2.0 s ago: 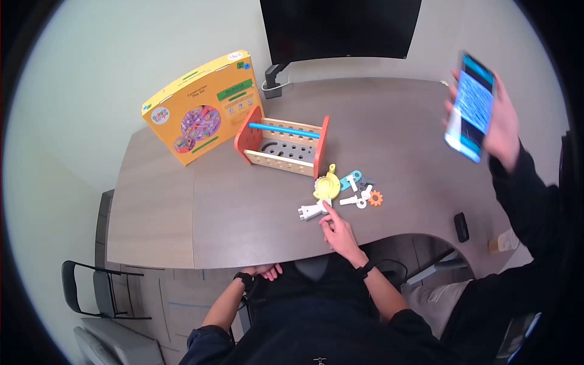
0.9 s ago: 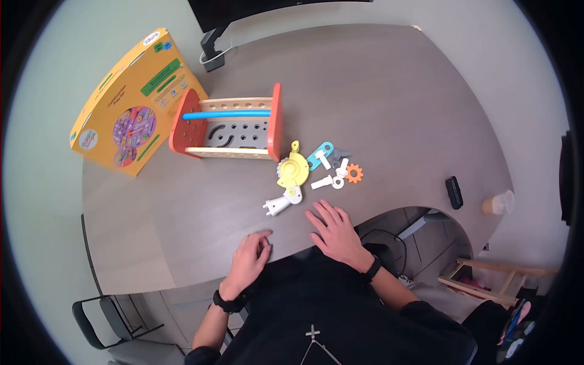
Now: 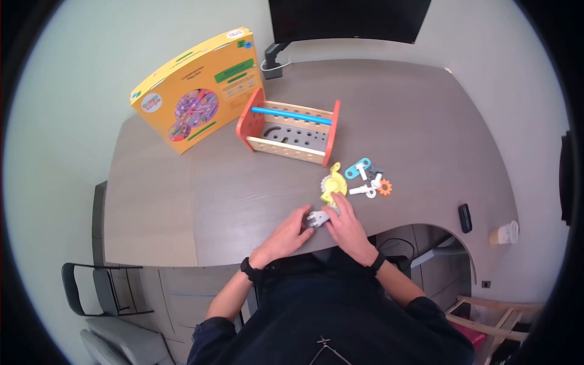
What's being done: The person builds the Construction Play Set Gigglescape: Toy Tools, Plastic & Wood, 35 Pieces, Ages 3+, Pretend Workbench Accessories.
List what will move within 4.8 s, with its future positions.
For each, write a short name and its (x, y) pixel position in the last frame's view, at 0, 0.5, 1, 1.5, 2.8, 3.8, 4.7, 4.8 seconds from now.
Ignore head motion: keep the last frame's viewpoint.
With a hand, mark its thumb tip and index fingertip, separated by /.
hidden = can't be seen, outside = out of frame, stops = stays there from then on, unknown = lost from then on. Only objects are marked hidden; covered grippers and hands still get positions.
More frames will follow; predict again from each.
wooden toy toolbox with red ends: (290, 129) (290, 129) (290, 129) (290, 129) (281, 186) (284, 195) (292, 190) (291, 190)
yellow and white toy circular saw: (331, 193) (302, 205) (281, 204) (242, 190) (210, 191) stops
left hand: (313, 231)/(309, 208) (297, 241)/(292, 223) (290, 236)/(277, 225) (260, 217)/(247, 210) (210, 227)/(214, 181) (211, 186)/(224, 190) (232, 168)/(239, 171) (231, 174)/(235, 171)
right hand: (328, 225)/(324, 208) (348, 225)/(352, 204) (351, 232)/(350, 210) (322, 163)/(344, 133) (348, 171)/(335, 184) (350, 230)/(331, 204) (345, 175)/(332, 183) (330, 164)/(317, 178)

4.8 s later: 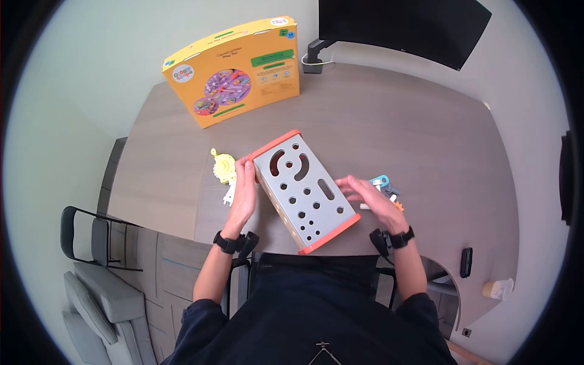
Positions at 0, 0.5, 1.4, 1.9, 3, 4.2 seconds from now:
wooden toy toolbox with red ends: (304, 191) (304, 192) (313, 176) (302, 188) stops
left hand: (247, 161)/(253, 158) (277, 211)/(269, 192) (266, 217)/(245, 185) (247, 195)/(254, 180) (247, 186)/(262, 184) (248, 188)/(261, 180)
right hand: (348, 175)/(332, 185) (326, 171)/(314, 176) (338, 187)/(341, 179) (332, 217)/(316, 204) (360, 319)/(357, 316) (356, 324)/(354, 324)

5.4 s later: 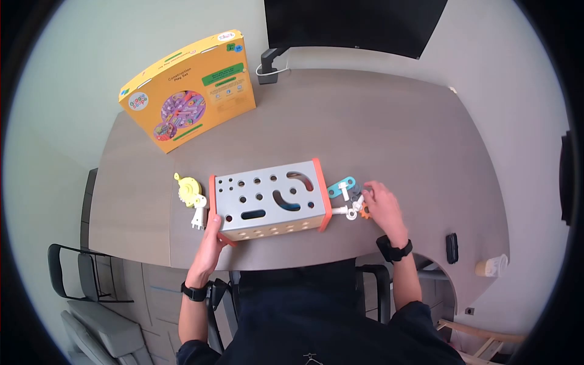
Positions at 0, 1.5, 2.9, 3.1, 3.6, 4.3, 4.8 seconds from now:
gray toy bolt: hidden (296, 232) (295, 225) (295, 224) (298, 226) (301, 232) (386, 219)
left hand: (215, 215)/(225, 207) (238, 234)/(228, 218) (266, 247)/(267, 243) (282, 244)/(286, 241) (281, 245)/(282, 235) (290, 248)/(290, 231) (292, 251)/(293, 236)
right hand: (364, 191)/(368, 187) (302, 243)/(304, 225) (319, 232)/(327, 227) (291, 232)/(307, 232) (297, 235)/(307, 244) (299, 243)/(312, 249) (386, 224)/(394, 234)

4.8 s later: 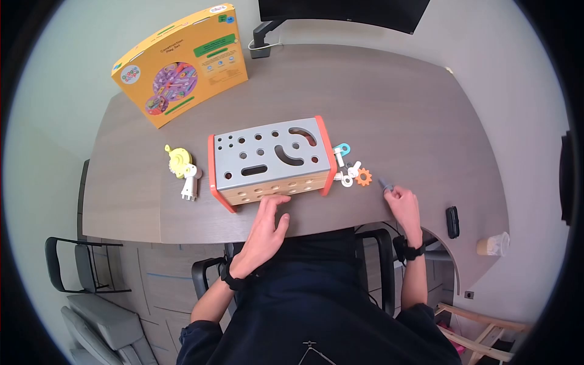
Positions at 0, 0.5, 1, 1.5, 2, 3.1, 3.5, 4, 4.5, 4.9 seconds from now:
gray toy bolt: (385, 185) (373, 172) hidden hidden hidden hidden hidden hidden hidden hidden
white toy bolt: (354, 170) (354, 170) (353, 172) (360, 156) (319, 151) (319, 150) (318, 150) (318, 151) (318, 152) (315, 156)
left hand: (286, 216)/(287, 199) (284, 218)/(287, 203) (278, 221)/(280, 209) (283, 222)/(289, 214) (293, 171)/(291, 144) (319, 159)/(310, 142) (322, 160)/(311, 148) (318, 159)/(310, 147) (319, 165)/(309, 146) (316, 165)/(311, 129)
right hand: (385, 191)/(394, 202) (378, 179)/(388, 183) (352, 174)/(355, 169) (367, 154)/(364, 148) (326, 141)/(315, 142) (317, 152)/(326, 141) (313, 153)/(317, 146) (312, 154)/(318, 144) (314, 154)/(318, 146) (315, 159)/(316, 147)

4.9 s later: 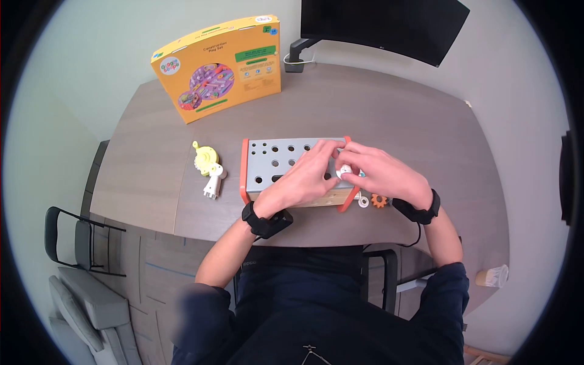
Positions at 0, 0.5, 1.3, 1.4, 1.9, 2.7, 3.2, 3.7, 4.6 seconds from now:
left hand: (342, 181)/(341, 147) (343, 183)/(346, 139) (339, 179)/(342, 135) (339, 179)/(343, 134) (337, 180)/(346, 137) (333, 180)/(342, 143) (327, 181)/(341, 135) (332, 186)/(352, 148) (338, 181)/(351, 169)
right hand: (343, 175)/(344, 164) (342, 174)/(343, 165) (339, 170)/(345, 168) (338, 172)/(344, 171) (338, 175)/(343, 166) (343, 177)/(351, 172) (332, 169)/(351, 165) (340, 173)/(352, 175) (372, 189)/(377, 190)

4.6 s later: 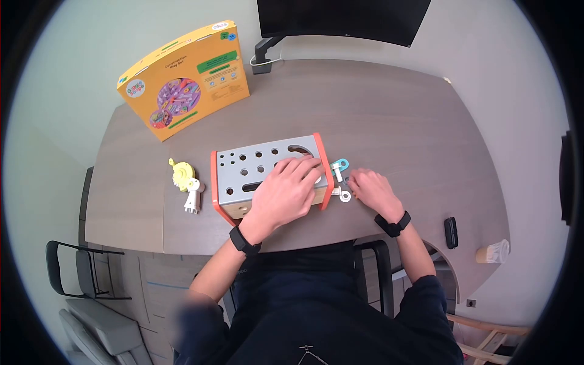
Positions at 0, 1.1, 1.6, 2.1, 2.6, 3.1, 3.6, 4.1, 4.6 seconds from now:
white toy bolt: (338, 172) (338, 172) (338, 172) (333, 166) (333, 148) (327, 175) (302, 178) (190, 184) (183, 185)
left hand: (309, 182)/(321, 168) (316, 178)/(318, 165) (316, 179)/(318, 169) (314, 180)/(318, 169) (314, 179)/(317, 166) (321, 185)/(320, 166) (301, 185)/(299, 167) (196, 185)/(189, 179) (210, 177)/(202, 169)
right hand: (352, 182)/(357, 182) (361, 194)/(360, 186) (350, 173)/(352, 167) (338, 168)/(340, 163) (346, 155)/(345, 151) (338, 164)/(333, 164) (347, 167)/(347, 163) (329, 214)/(332, 193) (319, 204)/(322, 196)

